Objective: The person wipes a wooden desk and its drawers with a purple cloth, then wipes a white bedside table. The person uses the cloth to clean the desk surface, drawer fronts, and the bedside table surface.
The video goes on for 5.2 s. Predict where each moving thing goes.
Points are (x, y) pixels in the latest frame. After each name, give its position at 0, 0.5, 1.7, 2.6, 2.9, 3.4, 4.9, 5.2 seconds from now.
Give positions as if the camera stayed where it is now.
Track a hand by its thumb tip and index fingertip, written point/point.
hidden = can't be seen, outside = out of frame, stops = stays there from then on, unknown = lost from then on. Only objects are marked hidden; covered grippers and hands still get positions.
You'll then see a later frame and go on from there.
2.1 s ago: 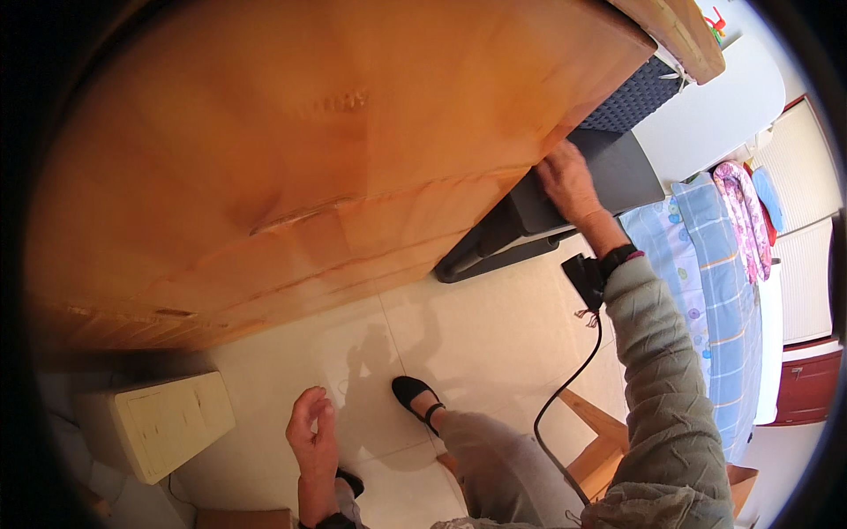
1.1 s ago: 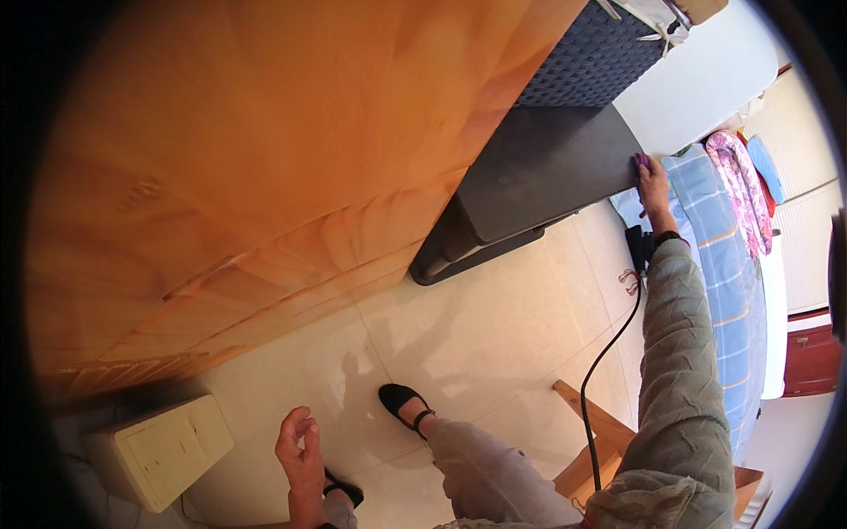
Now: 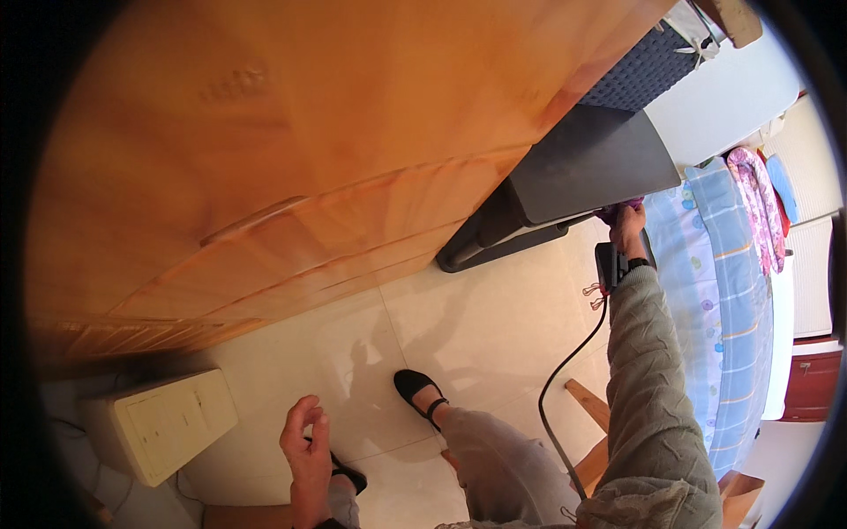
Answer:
purple cloth: (627, 205) (594, 218) (539, 255) (492, 227) (504, 221) (475, 249) (474, 270) (442, 279)
left hand: (321, 417)/(313, 400) (328, 413)/(322, 397) (311, 425)/(300, 406) (305, 426)/(296, 408) (306, 427)/(296, 409) (300, 430)/(291, 412) (312, 438)/(301, 417) (312, 436)/(300, 416)
right hand: (618, 199)/(623, 189) (583, 214)/(587, 208) (538, 256)/(551, 234) (497, 223)/(495, 211) (511, 213)/(508, 201) (484, 245)/(483, 244) (470, 264)/(469, 260) (453, 282)/(446, 268)

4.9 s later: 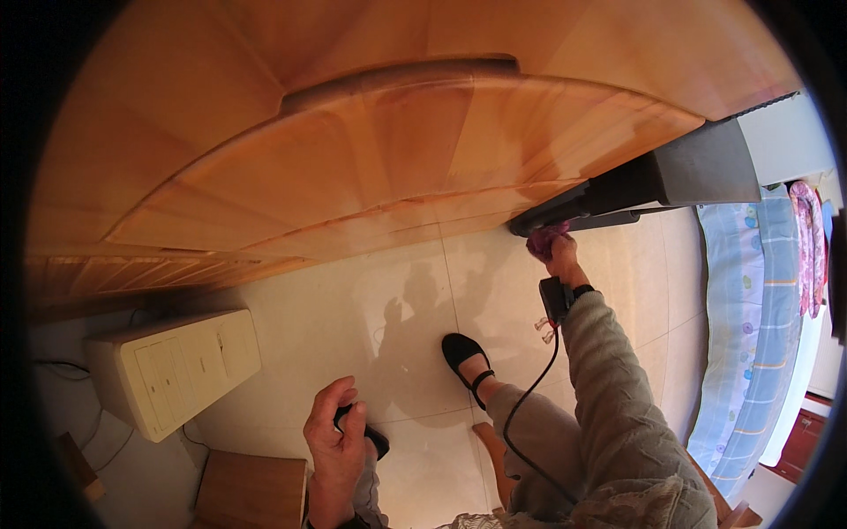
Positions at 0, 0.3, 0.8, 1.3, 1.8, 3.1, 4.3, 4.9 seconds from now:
purple cloth: (547, 239) (520, 243) (517, 241) (514, 240) (580, 253) (325, 388) (347, 387) (344, 381)
left hand: (358, 407)/(349, 382) (359, 404)/(347, 379) (352, 405)/(344, 383) (360, 406)/(348, 381) (362, 405)/(350, 381) (315, 392)/(314, 362) (301, 396)/(295, 381) (304, 394)/(292, 375)
right hand: (543, 232)/(542, 228) (531, 248)/(527, 232) (525, 231)/(526, 223) (514, 233)/(520, 229) (583, 248)/(585, 247) (354, 424)/(331, 376) (390, 359)/(378, 339) (407, 378)/(380, 317)

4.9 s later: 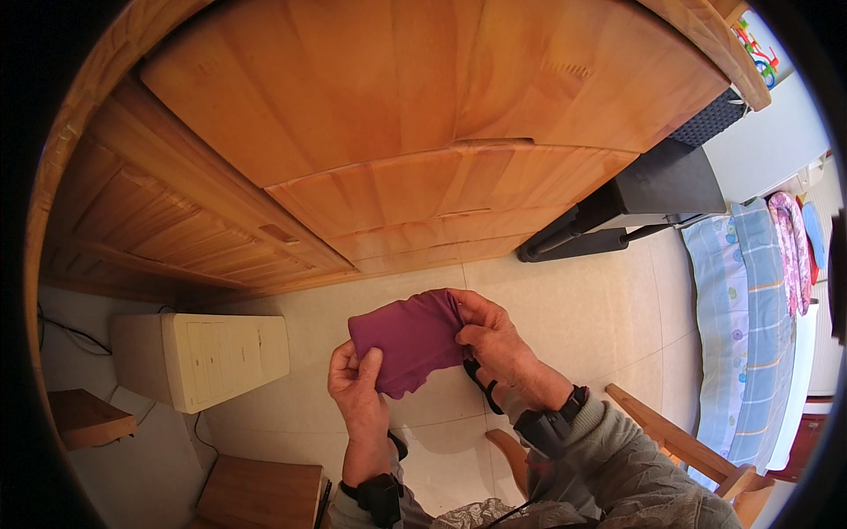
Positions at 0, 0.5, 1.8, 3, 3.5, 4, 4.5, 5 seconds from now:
purple cloth: (409, 340) (400, 340) (413, 347) (415, 341) (430, 347) (425, 352) (431, 347) (418, 350)
left hand: (376, 350)/(364, 337) (391, 354)/(374, 338) (378, 353)/(389, 334) (402, 358)/(387, 340) (412, 368)/(404, 339) (401, 351)/(407, 341) (412, 357)/(407, 344) (404, 350)/(395, 341)
right hand: (458, 337)/(438, 293) (434, 348)/(422, 316) (429, 339)/(415, 307) (453, 343)/(426, 299) (446, 362)/(423, 306) (439, 353)/(423, 318) (450, 321)/(447, 318) (431, 339)/(434, 312)

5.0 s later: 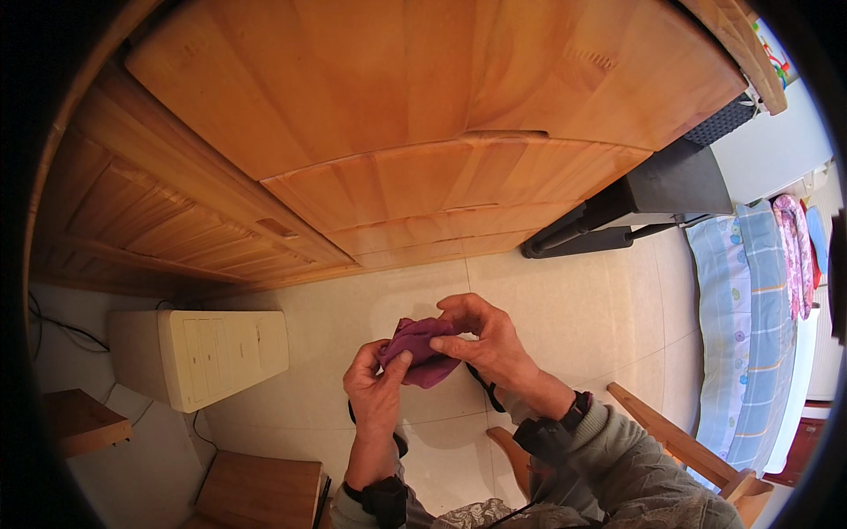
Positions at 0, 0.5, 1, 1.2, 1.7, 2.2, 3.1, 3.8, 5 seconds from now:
right hand: (434, 340)/(438, 311) (437, 343)/(431, 329) (436, 355)/(431, 330) (434, 353)/(432, 331) (434, 350)/(435, 336) (439, 355)/(432, 342) (452, 342)/(435, 336) (431, 357)/(425, 340) (433, 349)/(423, 332)

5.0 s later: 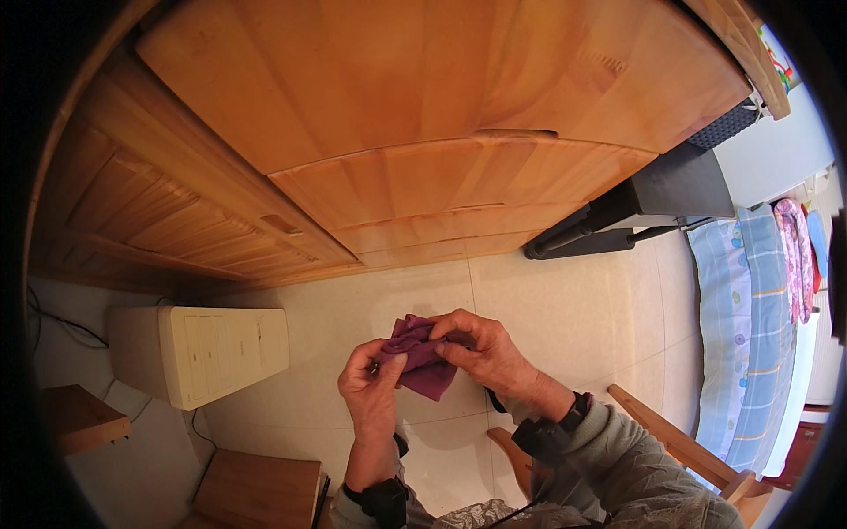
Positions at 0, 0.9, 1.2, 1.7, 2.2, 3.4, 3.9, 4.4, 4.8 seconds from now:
purple cloth: (420, 354) (411, 362) (419, 352) (436, 351) (431, 364) (426, 364) (401, 422) (515, 489) (656, 495)
left hand: (401, 352)/(389, 340) (391, 348)/(390, 339) (403, 354)/(402, 346) (427, 369)/(418, 345) (422, 369)/(408, 345) (428, 388)/(407, 344) (365, 424)/(374, 376) outside/(465, 465) outside
right hand: (438, 348)/(428, 332) (442, 396)/(407, 324) (428, 370)/(415, 320) (440, 365)/(423, 319) (432, 371)/(414, 329) (441, 379)/(424, 320) (433, 449)/(405, 397) (581, 457)/(536, 428) (718, 429)/(679, 430)

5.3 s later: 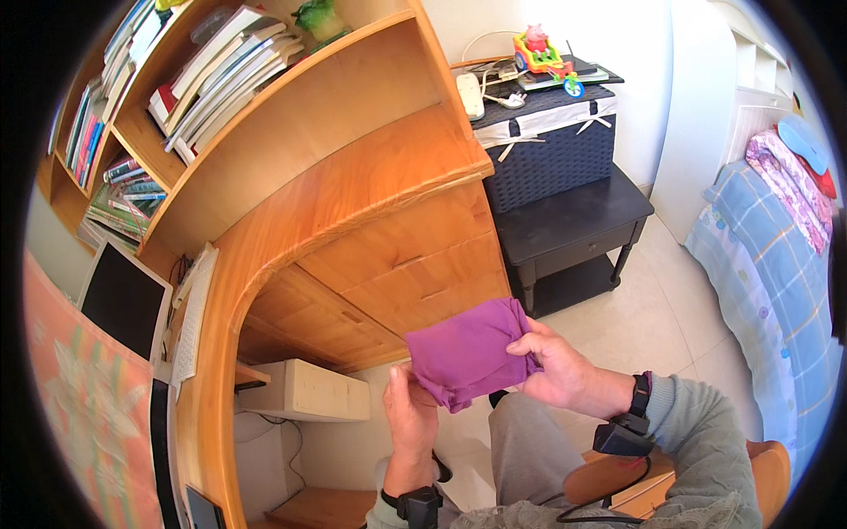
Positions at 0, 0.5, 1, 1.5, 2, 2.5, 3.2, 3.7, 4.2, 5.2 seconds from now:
purple cloth: (471, 352) (484, 336) (478, 338) (483, 340) (513, 331) (517, 318) (489, 373) (450, 154) (432, 164) (479, 168)
left hand: (409, 371)/(421, 361) (431, 342)/(441, 332) (436, 346)/(426, 329) (444, 351)/(429, 315) (498, 362)/(502, 326) (529, 384)/(528, 355) (456, 401)/(422, 374) (404, 484)/(393, 469) (402, 478)/(398, 466) (280, 249)/(275, 244)
right hand: (510, 350)/(484, 317) (527, 310)/(497, 303) (519, 311)/(493, 303) (510, 328)/(497, 308) (505, 334)/(496, 318) (526, 307)/(506, 303) (491, 366)/(478, 344) (472, 163)/(452, 142) (445, 174)/(429, 155) (496, 181)/(482, 160)

